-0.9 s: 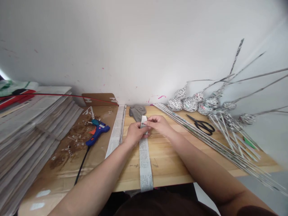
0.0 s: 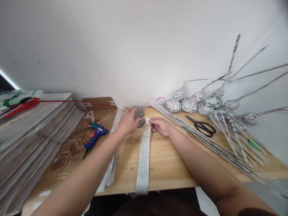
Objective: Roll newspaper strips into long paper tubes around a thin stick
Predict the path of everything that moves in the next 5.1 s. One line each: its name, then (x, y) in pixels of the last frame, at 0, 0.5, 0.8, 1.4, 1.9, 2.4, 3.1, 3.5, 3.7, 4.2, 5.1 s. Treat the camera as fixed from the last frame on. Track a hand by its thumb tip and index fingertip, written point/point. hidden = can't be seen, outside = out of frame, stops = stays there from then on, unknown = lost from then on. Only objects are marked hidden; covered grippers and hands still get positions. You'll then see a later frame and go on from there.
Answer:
left hand: (142, 119)/(138, 110) (143, 111)/(141, 115) (136, 106)/(137, 113) (148, 130)/(149, 127) (146, 126)/(147, 127) (148, 129)/(150, 130) (147, 127)/(148, 129) (147, 127)/(149, 130) (147, 127)/(149, 130) (148, 129)/(150, 131) (151, 134)/(151, 132)
right hand: (150, 122)/(151, 124) (149, 123)/(149, 124) (149, 122)/(149, 124) (145, 123)/(145, 124) (147, 119)/(144, 123) (146, 119)/(146, 126) (145, 125)/(143, 127) stops

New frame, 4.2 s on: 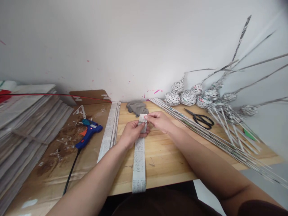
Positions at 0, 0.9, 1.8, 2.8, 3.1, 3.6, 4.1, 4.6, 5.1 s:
newspaper strip rolling into a tube: (140, 153) (141, 154) (141, 153) (145, 153) stops
left hand: (148, 123)/(149, 125) (151, 128)/(151, 126) (149, 124)/(149, 124) (152, 127)/(152, 124) (152, 127)/(153, 128) (154, 128)/(155, 129) (155, 130)/(156, 130) (155, 130)/(156, 131) (156, 133)/(159, 132)
right hand: (145, 117)/(144, 121) (143, 117)/(144, 120) (141, 119)/(147, 120) (143, 118)/(148, 120) (141, 120)/(148, 121) (143, 119)/(148, 121) (144, 122)/(148, 123) stops

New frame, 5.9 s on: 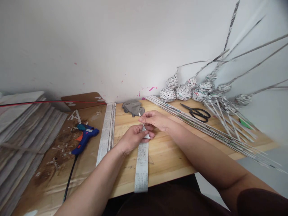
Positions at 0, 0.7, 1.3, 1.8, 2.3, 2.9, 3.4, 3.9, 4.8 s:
right hand: (140, 121)/(143, 122) (140, 119)/(145, 121) (140, 117)/(140, 123) (140, 119)/(144, 122) (141, 114)/(143, 118) (141, 115)/(146, 118) (141, 115)/(141, 120) (141, 113)/(143, 117) (142, 112)/(143, 115)

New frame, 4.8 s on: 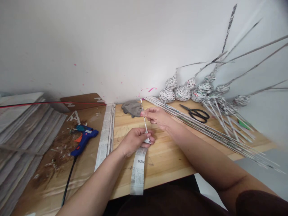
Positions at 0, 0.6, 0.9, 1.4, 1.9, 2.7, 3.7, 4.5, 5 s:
newspaper strip rolling into a tube: (142, 150) (143, 151) (143, 150) (144, 150) (143, 149) (138, 144) (146, 142) stops
left hand: (153, 134)/(154, 135) (153, 134)/(155, 135) (152, 134)/(154, 135) (153, 134)/(155, 137) (150, 130)/(153, 133) (135, 118)/(137, 118) (152, 132)/(154, 136) stops
right hand: (142, 113)/(143, 116) (142, 115)/(143, 119) (141, 117)/(143, 120) (142, 115)/(142, 119) (141, 117)/(138, 121) (140, 123)/(139, 124) (141, 118)/(137, 122) (142, 117)/(141, 121) (142, 119)/(141, 122)

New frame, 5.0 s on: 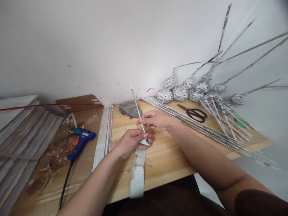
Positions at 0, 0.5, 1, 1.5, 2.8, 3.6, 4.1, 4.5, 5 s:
right hand: (139, 120)/(139, 124) (138, 121)/(139, 125) (138, 117)/(137, 122) (138, 116)/(138, 120) (143, 109)/(139, 114) (130, 107)/(134, 114) (138, 117)/(134, 122) (140, 119)/(138, 124) (139, 121)/(138, 125)

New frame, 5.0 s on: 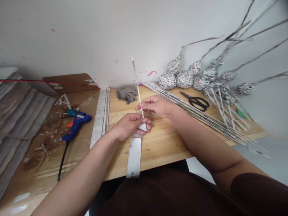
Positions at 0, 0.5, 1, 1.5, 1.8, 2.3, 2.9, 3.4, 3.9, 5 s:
left hand: (149, 119)/(152, 123) (150, 121)/(153, 124) (149, 119)/(153, 123) (151, 121)/(153, 125) (151, 122)/(154, 125) (153, 124)/(155, 128) (153, 124)/(155, 128) (152, 123)/(155, 126) (154, 125)/(157, 128) (152, 122)/(155, 125)
right hand: (140, 104)/(137, 109) (140, 103)/(141, 107) (140, 103)/(138, 107) (141, 103)/(142, 106) (142, 101)/(141, 103) (147, 92)/(144, 97) (142, 96)/(143, 104) (144, 95)/(140, 104) (142, 96)/(142, 103) (141, 103)/(141, 107)

